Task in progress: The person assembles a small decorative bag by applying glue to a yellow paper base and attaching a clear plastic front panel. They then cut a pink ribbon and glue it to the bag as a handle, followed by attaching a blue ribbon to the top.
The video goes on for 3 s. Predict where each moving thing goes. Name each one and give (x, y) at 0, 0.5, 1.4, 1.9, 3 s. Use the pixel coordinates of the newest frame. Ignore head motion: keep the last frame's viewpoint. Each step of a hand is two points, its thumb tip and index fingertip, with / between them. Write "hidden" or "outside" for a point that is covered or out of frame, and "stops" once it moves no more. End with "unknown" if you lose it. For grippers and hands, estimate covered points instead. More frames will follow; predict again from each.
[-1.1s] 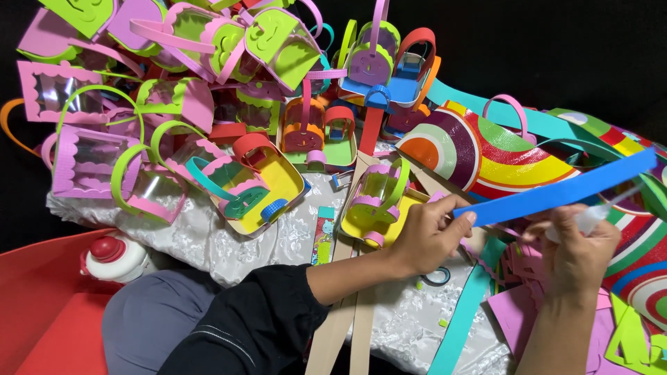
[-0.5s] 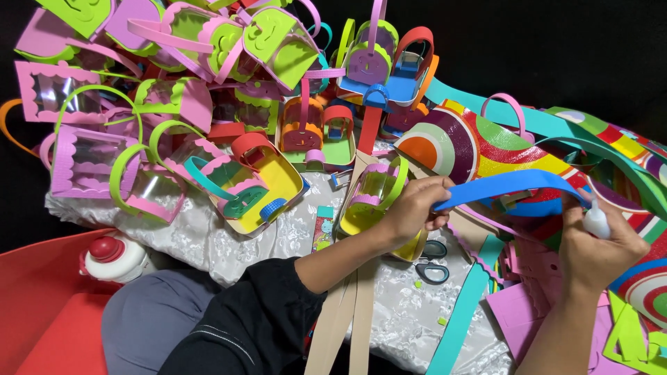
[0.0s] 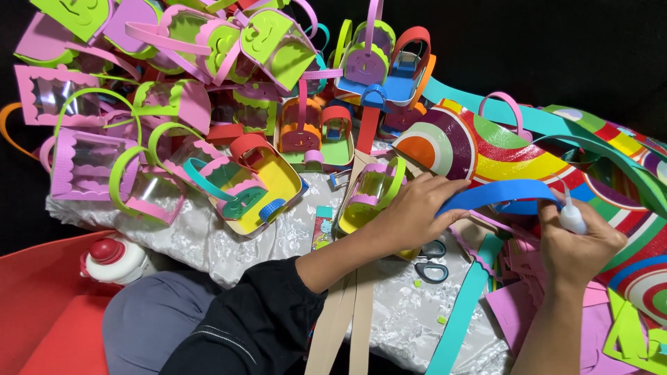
blue foam strip: (500, 192) (439, 141) (416, 169) stops
left hand: (468, 215)/(469, 180) (450, 190)/(451, 193) (450, 181)/(443, 167) stops
right hand: (552, 198)/(557, 186) (591, 210)/(595, 202) (588, 215)/(586, 203) (590, 218)/(592, 204) (590, 217)/(600, 204)

